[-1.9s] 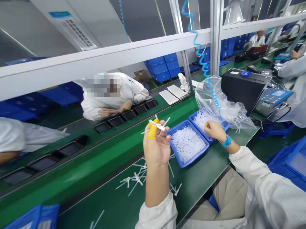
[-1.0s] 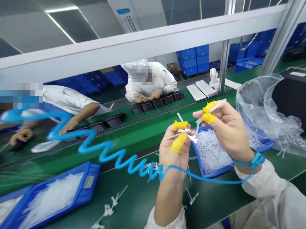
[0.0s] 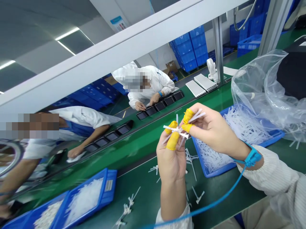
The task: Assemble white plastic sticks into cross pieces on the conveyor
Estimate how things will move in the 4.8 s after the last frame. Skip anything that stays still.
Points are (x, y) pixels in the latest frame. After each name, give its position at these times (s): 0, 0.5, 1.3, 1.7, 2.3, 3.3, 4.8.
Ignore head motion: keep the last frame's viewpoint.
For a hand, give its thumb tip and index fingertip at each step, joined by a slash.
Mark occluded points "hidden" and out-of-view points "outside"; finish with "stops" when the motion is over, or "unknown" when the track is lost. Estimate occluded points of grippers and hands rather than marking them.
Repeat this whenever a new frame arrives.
white plastic cross piece: (177, 130) (175, 131) (176, 132) (174, 133) (168, 130) (174, 134) (177, 130)
white plastic cross piece: (185, 135) (184, 137) hidden hidden (177, 134) (182, 137) (184, 134)
bunch of thin white plastic sticks: (196, 116) (197, 122) (199, 127) (199, 128) (194, 121) (196, 127) (195, 123)
left hand: (179, 128)/(173, 124) (182, 129)/(174, 126) (180, 134)/(177, 132) (178, 135)/(170, 131) (170, 131)/(163, 128) (181, 136)/(171, 132) (183, 132)/(175, 128)
right hand: (182, 129)/(186, 124) (183, 132)/(187, 127) (184, 133)/(187, 129) (180, 134)/(185, 131) (180, 130)/(181, 124) (176, 137)/(183, 123) (178, 134)/(186, 121)

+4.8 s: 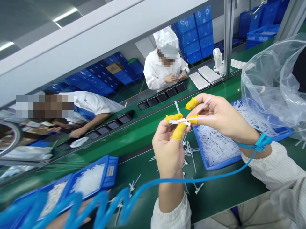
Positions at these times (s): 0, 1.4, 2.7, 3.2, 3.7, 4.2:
white plastic cross piece: (181, 120) (183, 121) (186, 121) (186, 122) (172, 119) hidden
white plastic cross piece: (187, 125) (190, 127) (193, 128) (193, 130) (189, 130) (188, 132)
bunch of thin white plastic sticks: (201, 113) (204, 113) (202, 107) (202, 108) (200, 112) (200, 115)
left hand: (187, 122)/(178, 118) (187, 123)/(177, 120) (188, 120)/(184, 122) (191, 122)/(185, 122) (169, 119)/(165, 120) (178, 141)/(174, 140)
right hand: (182, 124)/(190, 111) (187, 125)/(190, 117) (194, 125)/(192, 124) (190, 126)/(191, 124) (187, 125)/(184, 123) (186, 126)/(184, 126)

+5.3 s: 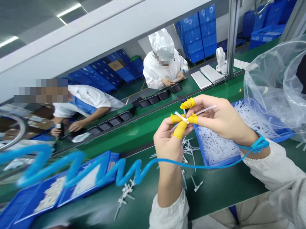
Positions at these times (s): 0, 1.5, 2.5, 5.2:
white plastic cross piece: (185, 120) (177, 126) hidden hidden
bunch of thin white plastic sticks: (203, 111) (203, 118) hidden hidden
left hand: (188, 120)/(181, 120) (184, 125)/(175, 126) (175, 173)/(166, 169) unknown
right hand: (187, 119)/(182, 109) (185, 122)/(180, 112) (201, 114)/(203, 116) (232, 116)/(227, 115)

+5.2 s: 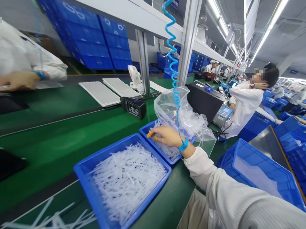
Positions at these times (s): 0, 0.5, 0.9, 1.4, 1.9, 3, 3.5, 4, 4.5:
thin white plastic stick: hidden (155, 124) (150, 121) (13, 181) (102, 128) (87, 143) (95, 146) (85, 145) (100, 145)
white plastic cross piece: hidden hidden hidden hidden outside outside (1, 182) outside (6, 194)
right hand: (154, 138)/(148, 138) (156, 124)/(153, 122) (158, 115)/(160, 113) (3, 182)/outside (36, 158)/(56, 147) unknown

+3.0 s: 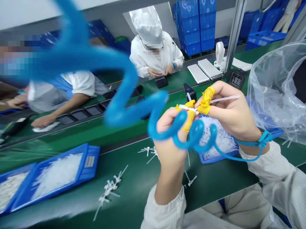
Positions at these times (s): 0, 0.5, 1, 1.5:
thin white plastic stick: (221, 99) (225, 103) (224, 100) (227, 103)
left hand: (195, 112)/(190, 111) (194, 115)/(193, 115) (193, 117)/(192, 111) (194, 118)/(192, 116)
right hand: (196, 111)/(204, 101) (196, 116)/(203, 105) (196, 115)/(203, 106) (197, 117)/(205, 108)

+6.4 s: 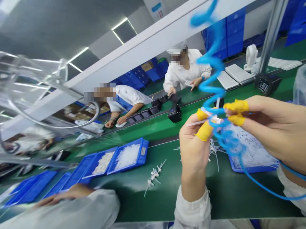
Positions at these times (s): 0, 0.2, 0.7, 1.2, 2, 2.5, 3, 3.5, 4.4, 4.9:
thin white plastic stick: (227, 114) (230, 115) (226, 120) (223, 120) hidden hidden hidden hidden hidden hidden
white plastic cross piece: (213, 120) (218, 120) (219, 119) (217, 120) (219, 118) (222, 117) (225, 119) (226, 117) (221, 117) (223, 119)
left hand: (220, 120)/(211, 114) (226, 120)/(215, 114) (227, 120)/(217, 119) (223, 123)/(217, 123) (226, 120)/(219, 117) (228, 120)/(220, 118) (232, 120)/(222, 118) (235, 122)/(225, 119) (223, 120)/(214, 113) (224, 121)/(218, 115)
right hand: (233, 121)/(230, 106) (232, 119)/(228, 98) (227, 121)/(222, 105) (224, 121)/(224, 114) (236, 119)/(229, 113) (236, 117)/(227, 118) (239, 120)/(233, 122) (242, 120)/(236, 126) (230, 120)/(225, 119) (231, 123)/(232, 124)

